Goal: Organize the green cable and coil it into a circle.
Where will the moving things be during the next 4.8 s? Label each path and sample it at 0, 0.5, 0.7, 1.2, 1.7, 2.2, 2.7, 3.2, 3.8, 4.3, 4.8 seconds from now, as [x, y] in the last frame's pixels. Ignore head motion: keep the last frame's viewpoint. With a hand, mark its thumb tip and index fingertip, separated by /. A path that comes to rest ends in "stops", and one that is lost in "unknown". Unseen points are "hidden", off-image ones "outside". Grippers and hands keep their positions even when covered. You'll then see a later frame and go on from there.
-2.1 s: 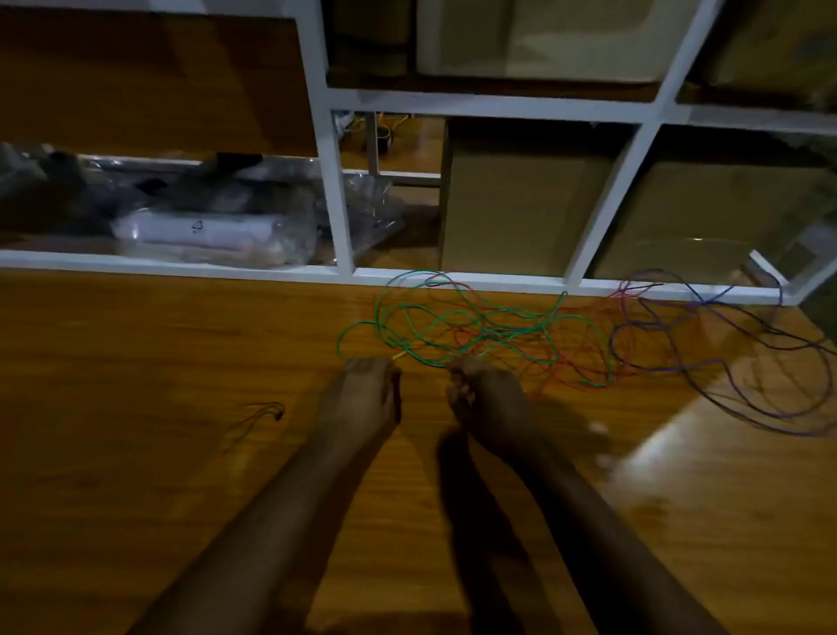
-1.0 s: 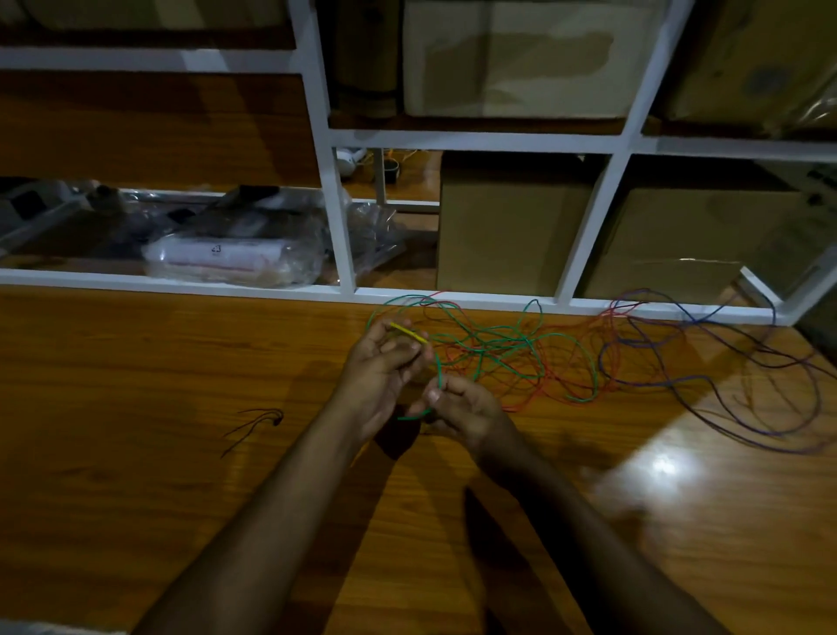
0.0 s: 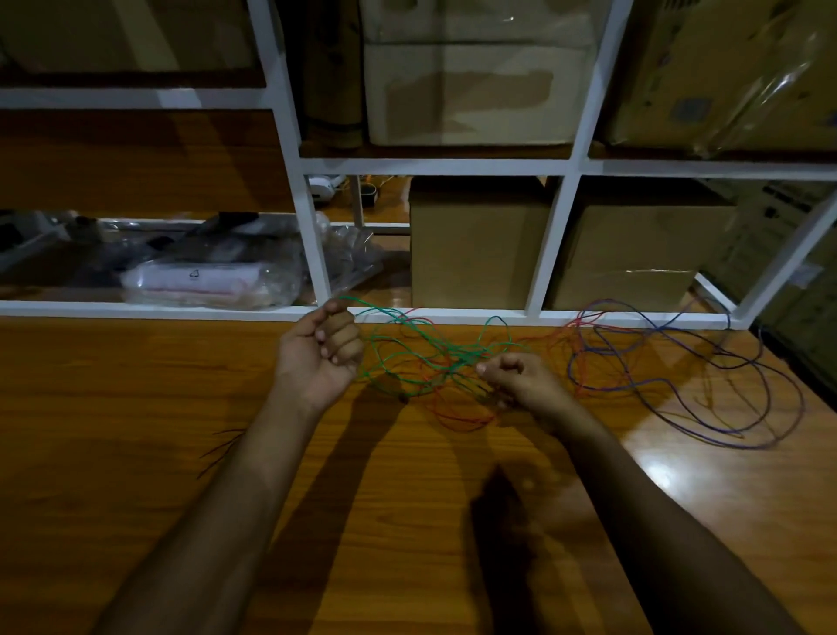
green cable: [425, 351] [420, 341] [395, 350] [424, 352] [395, 353] [397, 374] [410, 352] [403, 344] [371, 354] [375, 341] [373, 329]
left hand: [346, 309]/[342, 310] [386, 318]/[390, 322] [407, 334]/[414, 345] [389, 333]/[364, 348] [350, 306]/[333, 326] [400, 324]/[415, 335] [377, 314]/[351, 337] [315, 293]/[304, 311] [366, 303]/[364, 326] [345, 297]/[328, 319] [333, 286]/[323, 311]
right hand: [478, 366]/[488, 377] [432, 384]/[418, 379] [404, 377]/[416, 358] [465, 342]/[473, 352] [473, 358]/[474, 362] [390, 344]/[396, 341] [437, 320]/[464, 339] [509, 327]/[514, 335] [393, 330]/[400, 322] [467, 287]/[473, 314] [458, 336]/[453, 336]

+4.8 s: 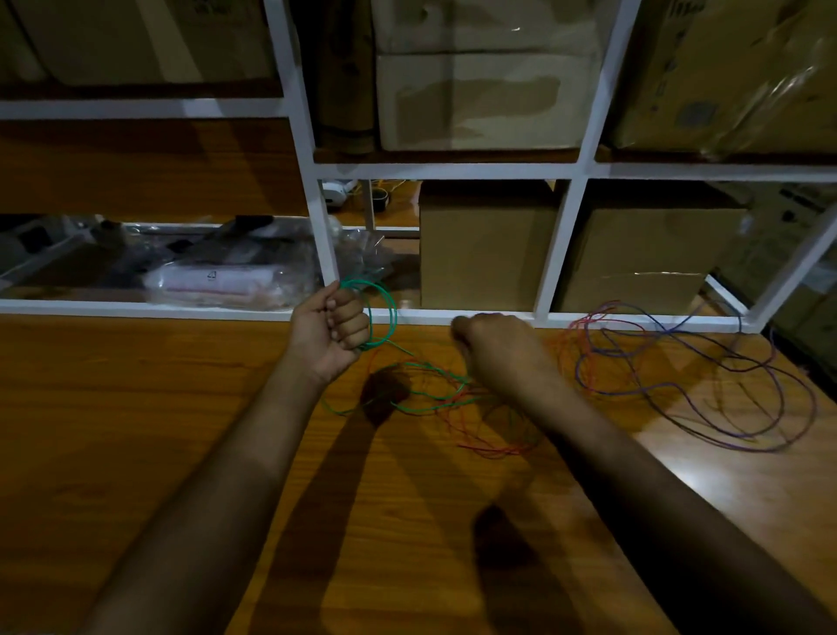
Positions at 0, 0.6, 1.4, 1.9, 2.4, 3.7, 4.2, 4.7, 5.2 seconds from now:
green cable: [382, 327] [416, 353] [358, 312] [371, 318] [412, 353] [383, 292] [384, 352] [407, 350] [357, 322]
left hand: [344, 285]/[334, 309] [402, 313]/[407, 334] [324, 278]/[311, 298] [341, 277]/[345, 292] [401, 315]/[400, 344] [350, 245]/[364, 249] [389, 304]/[403, 317] [387, 309]/[373, 331] [327, 288]/[318, 307]
right hand: [464, 335]/[459, 335] [404, 278]/[419, 288] [490, 313]/[498, 323] [403, 397]/[391, 394] [432, 283]/[450, 290] [449, 370]/[461, 387] [398, 347]/[402, 347] [445, 275]/[467, 299] [501, 320]/[513, 328]

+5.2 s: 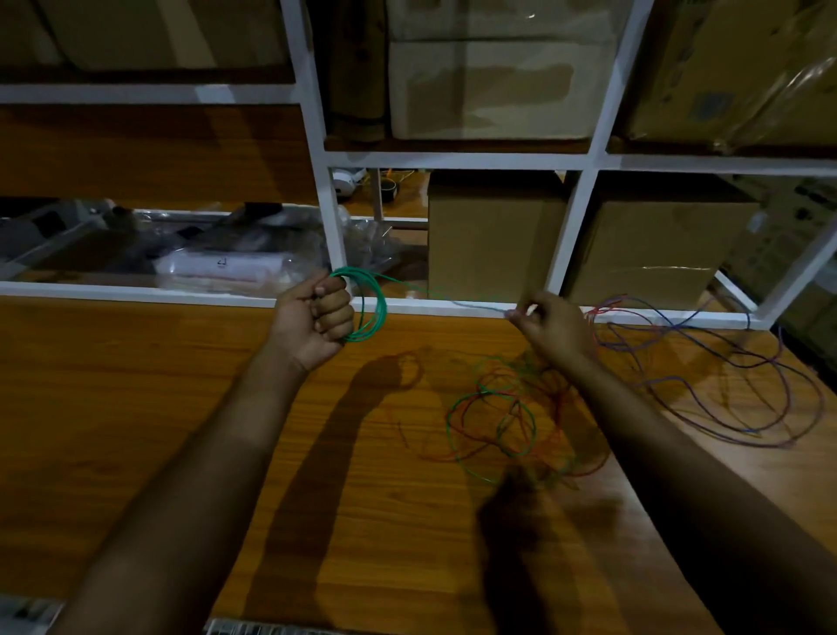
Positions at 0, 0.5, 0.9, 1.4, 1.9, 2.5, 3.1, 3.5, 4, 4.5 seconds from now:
green cable: [366, 308] [379, 318] [417, 333] [411, 321] [418, 321] [346, 310] [371, 308] [382, 318] [411, 322] [359, 296]
left hand: [337, 274]/[328, 292] [372, 279]/[376, 298] [397, 292]/[400, 314] [391, 280]/[398, 297] [386, 277]/[387, 310] [310, 277]/[305, 298] [338, 280]/[335, 300] [373, 285]/[383, 301] [384, 286]/[377, 310] [329, 264]/[321, 288]
right hand: [508, 310]/[520, 317] [398, 335]/[389, 328] [411, 260]/[437, 271] [432, 286]/[417, 312] [434, 277]/[432, 314] [534, 322]/[531, 334] [493, 333]/[479, 333] [397, 319]/[382, 311] [432, 252]/[444, 276] [505, 288]/[504, 302]

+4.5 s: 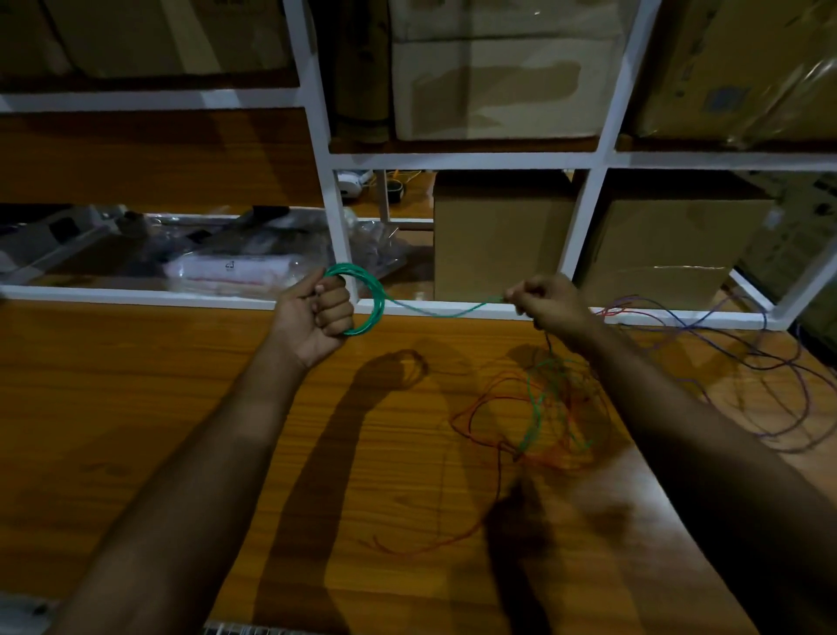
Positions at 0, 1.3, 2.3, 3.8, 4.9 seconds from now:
green cable: [362, 300] [362, 299] [423, 334] [364, 306] [374, 292]
left hand: [332, 268]/[325, 292] [329, 275]/[326, 293] [405, 299]/[405, 320] [335, 273]/[329, 293] [341, 261]/[341, 279]
right hand: [511, 291]/[509, 304] [493, 296]/[497, 308] [399, 275]/[420, 278] [503, 297]/[499, 315] [395, 304]/[397, 265]

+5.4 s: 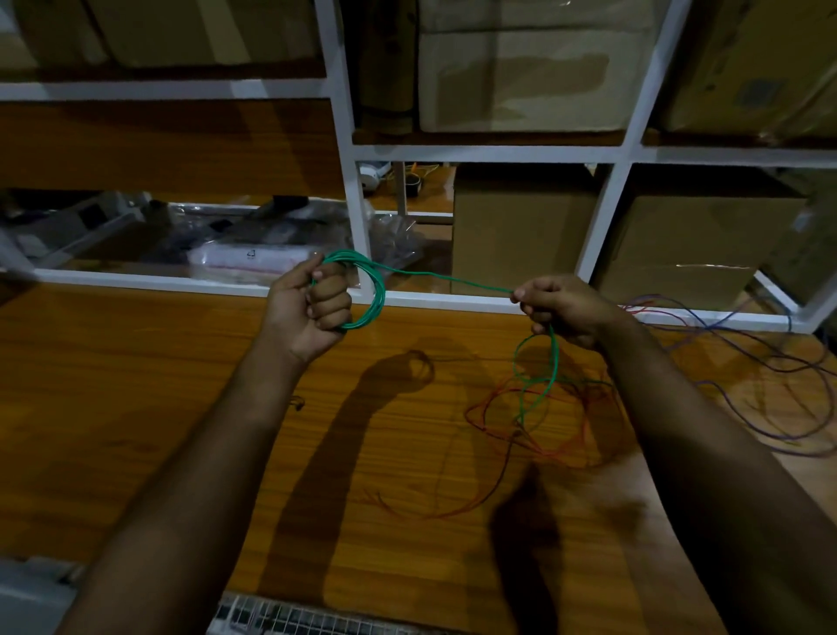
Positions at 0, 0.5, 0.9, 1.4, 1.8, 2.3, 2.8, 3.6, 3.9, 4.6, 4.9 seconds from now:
green cable: [360, 289] [407, 288] [413, 306] [398, 291] [398, 304] [442, 339] [383, 300] [427, 330] [438, 340] [420, 297] [409, 292]
left hand: [336, 260]/[333, 278] [377, 261]/[381, 279] [383, 276]/[385, 294] [365, 271]/[369, 279] [378, 264]/[392, 281] [443, 299]/[449, 327] [358, 267]/[362, 284] [433, 304]/[450, 311] [446, 313]/[455, 336] [428, 297]/[429, 317] [418, 290]/[423, 307]
right hand: [518, 297]/[513, 302] [445, 352]/[438, 351] [471, 286]/[466, 287] [516, 332]/[512, 326] [441, 359]/[424, 348] [449, 266]/[467, 273] [500, 335]/[514, 346] [453, 297]/[477, 325] [478, 275]/[492, 298] [480, 265]/[481, 272] [484, 275]/[478, 278]

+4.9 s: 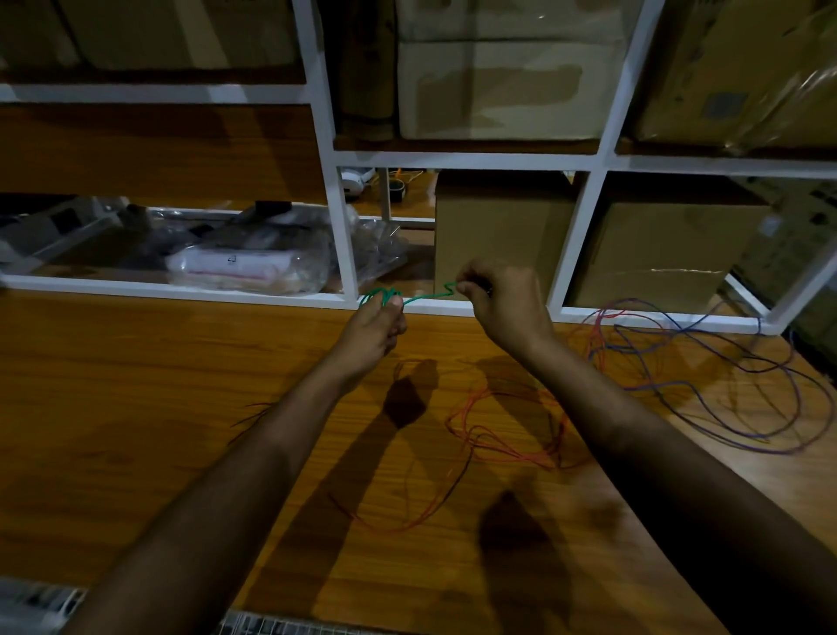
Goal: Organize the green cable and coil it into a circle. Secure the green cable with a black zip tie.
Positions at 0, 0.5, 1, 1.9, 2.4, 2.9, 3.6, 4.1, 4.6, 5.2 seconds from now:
green cable: [390, 297] [391, 290] [377, 292] [355, 279] [406, 331] [389, 302] [460, 358] [476, 349] [497, 382] [470, 412]
left hand: [399, 296]/[404, 312] [398, 293]/[402, 312] [382, 293]/[391, 308] [311, 253]/[324, 265] [401, 294]/[419, 316] [354, 269]/[361, 289] [443, 316]/[449, 339] [457, 305]/[456, 329] [472, 341]/[475, 367] [442, 367]/[453, 402]
right hand: [464, 281]/[458, 283] [465, 266]/[465, 284] [467, 294]/[468, 302] [454, 357]/[434, 333] [412, 287]/[421, 283] [441, 348]/[435, 336] [441, 316]/[458, 303] [494, 315]/[497, 335] [533, 331]/[508, 350] [491, 366]/[466, 356]

